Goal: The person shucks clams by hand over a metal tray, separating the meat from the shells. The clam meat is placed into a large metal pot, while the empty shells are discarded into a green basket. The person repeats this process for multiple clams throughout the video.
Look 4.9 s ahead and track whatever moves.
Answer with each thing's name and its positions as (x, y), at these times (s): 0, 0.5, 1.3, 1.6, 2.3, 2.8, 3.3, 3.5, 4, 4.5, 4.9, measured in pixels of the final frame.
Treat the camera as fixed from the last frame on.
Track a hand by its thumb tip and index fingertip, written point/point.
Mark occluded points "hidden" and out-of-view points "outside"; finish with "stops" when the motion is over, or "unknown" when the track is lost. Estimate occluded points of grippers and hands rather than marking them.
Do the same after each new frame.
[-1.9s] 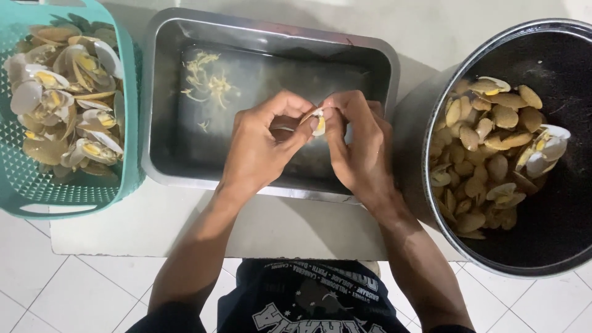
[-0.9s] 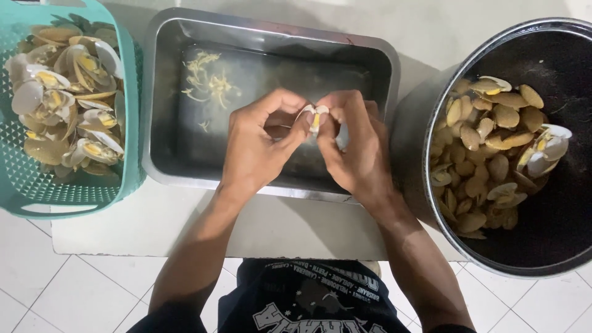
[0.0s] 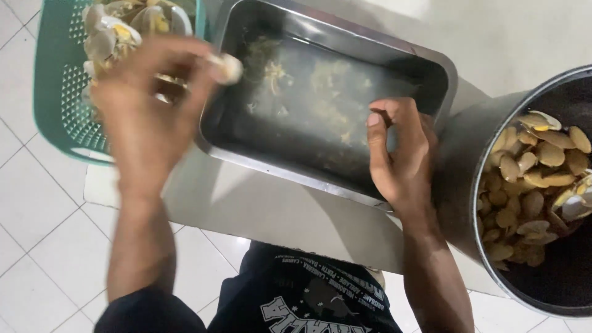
small clam with white interior and yellow meat: (225, 68) (103, 32) (125, 48) stops
small tan clam: hidden hidden hidden hidden hidden outside (400, 92) (381, 105) (371, 105) (369, 106) (376, 110)
left hand: (219, 68)/(210, 57) (104, 34)/(89, 30) (576, 166)/(573, 177) (525, 174)/(565, 164) (528, 187)/(543, 174) (572, 137)/outside (395, 102)/(408, 90) (377, 112)/(385, 93) (368, 118)/(372, 100) (366, 119)/(371, 101) (365, 122)/(373, 107)
right hand: (378, 117)/(374, 114) (369, 122)/(363, 117) (366, 141)/(361, 137) (351, 154)/(362, 147) (350, 131)/(357, 130) (360, 148)/(364, 151) (413, 123)/(406, 102) (391, 120)/(391, 101) (376, 121)/(376, 103) (375, 122)/(372, 106) (392, 118)/(382, 106)

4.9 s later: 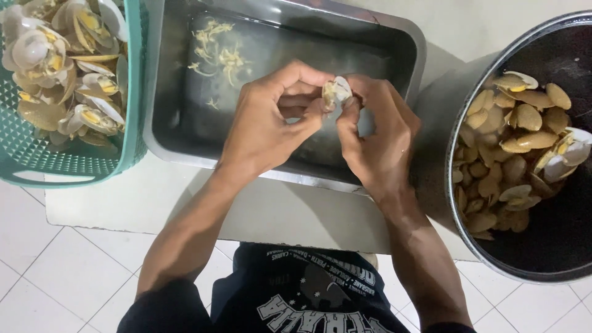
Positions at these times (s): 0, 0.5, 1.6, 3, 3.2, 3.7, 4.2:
small tan clam: (336, 92) (305, 88) (328, 92) (329, 93) (331, 95) (321, 88) hidden
left hand: (327, 106)/(332, 88) (304, 87)/(307, 85) (331, 97)/(329, 93) (328, 95)/(325, 95) (330, 96)/(329, 95) (318, 86)/(316, 87) (291, 110)/(295, 104)
right hand: (354, 99)/(342, 87) (341, 101)/(341, 80) (342, 98)/(340, 101) (332, 95)/(337, 101) (340, 99)/(341, 100) (335, 98)/(335, 93) (338, 128)/(324, 115)

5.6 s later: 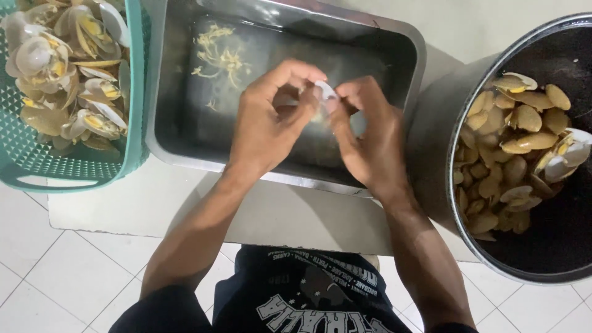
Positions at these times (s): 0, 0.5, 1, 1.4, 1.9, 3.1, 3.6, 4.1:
small tan clam: (322, 96) (327, 96) (333, 103) (333, 106) (330, 105) (329, 99) (330, 101) (332, 105)
left hand: (318, 91)/(324, 86) (322, 94)/(315, 83) (334, 106)/(334, 102) (334, 108)/(333, 109) (332, 105)/(332, 105) (326, 99)/(324, 96) (328, 101)/(328, 101) (333, 105)/(333, 105)
right hand: (331, 102)/(335, 105) (342, 98)/(344, 107) (350, 98)/(345, 103) (350, 97)/(351, 113) (349, 99)/(348, 108) (341, 101)/(344, 110) (345, 108)/(349, 113) (349, 98)/(356, 122)

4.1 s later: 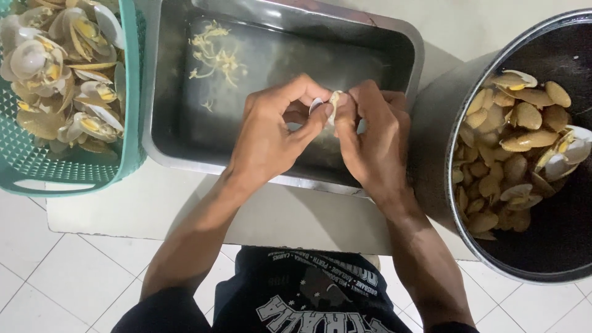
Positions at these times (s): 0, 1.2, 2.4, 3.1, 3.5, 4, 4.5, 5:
small tan clam: (328, 105) (299, 91) (326, 99) (326, 107) (328, 104) (327, 105) (322, 102) (327, 107)
left hand: (330, 106)/(330, 106) (296, 89)/(294, 91) (323, 99)/(324, 95) (327, 107)/(331, 103) (326, 104)/(330, 101) (325, 105)/(331, 99) (319, 98)/(326, 97) (323, 109)/(322, 107)
right hand: (346, 98)/(353, 122) (345, 102)/(339, 87) (336, 104)/(343, 110) (345, 99)/(350, 121) (345, 104)/(350, 120) (343, 98)/(349, 121) (338, 97)/(339, 95) (343, 96)/(344, 104)

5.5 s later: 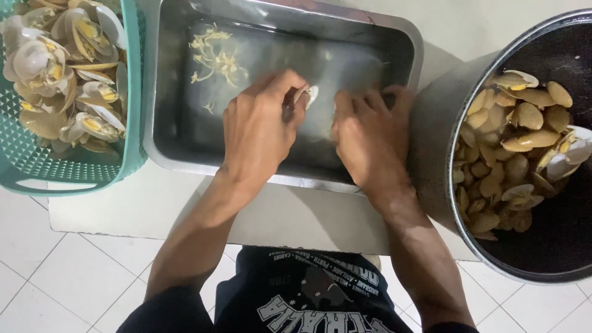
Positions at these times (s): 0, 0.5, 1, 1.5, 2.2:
small tan clam: (307, 96) (311, 93) (304, 86) (319, 101) (305, 88)
left hand: (301, 96)/(299, 93) (308, 91)/(310, 83) (299, 84)/(306, 74) (317, 95)/(313, 94) (301, 89)/(300, 87)
right hand: (357, 126)/(347, 122) (331, 112)/(334, 124) (319, 125)/(334, 134) (331, 107)/(336, 110) (350, 133)/(335, 106)

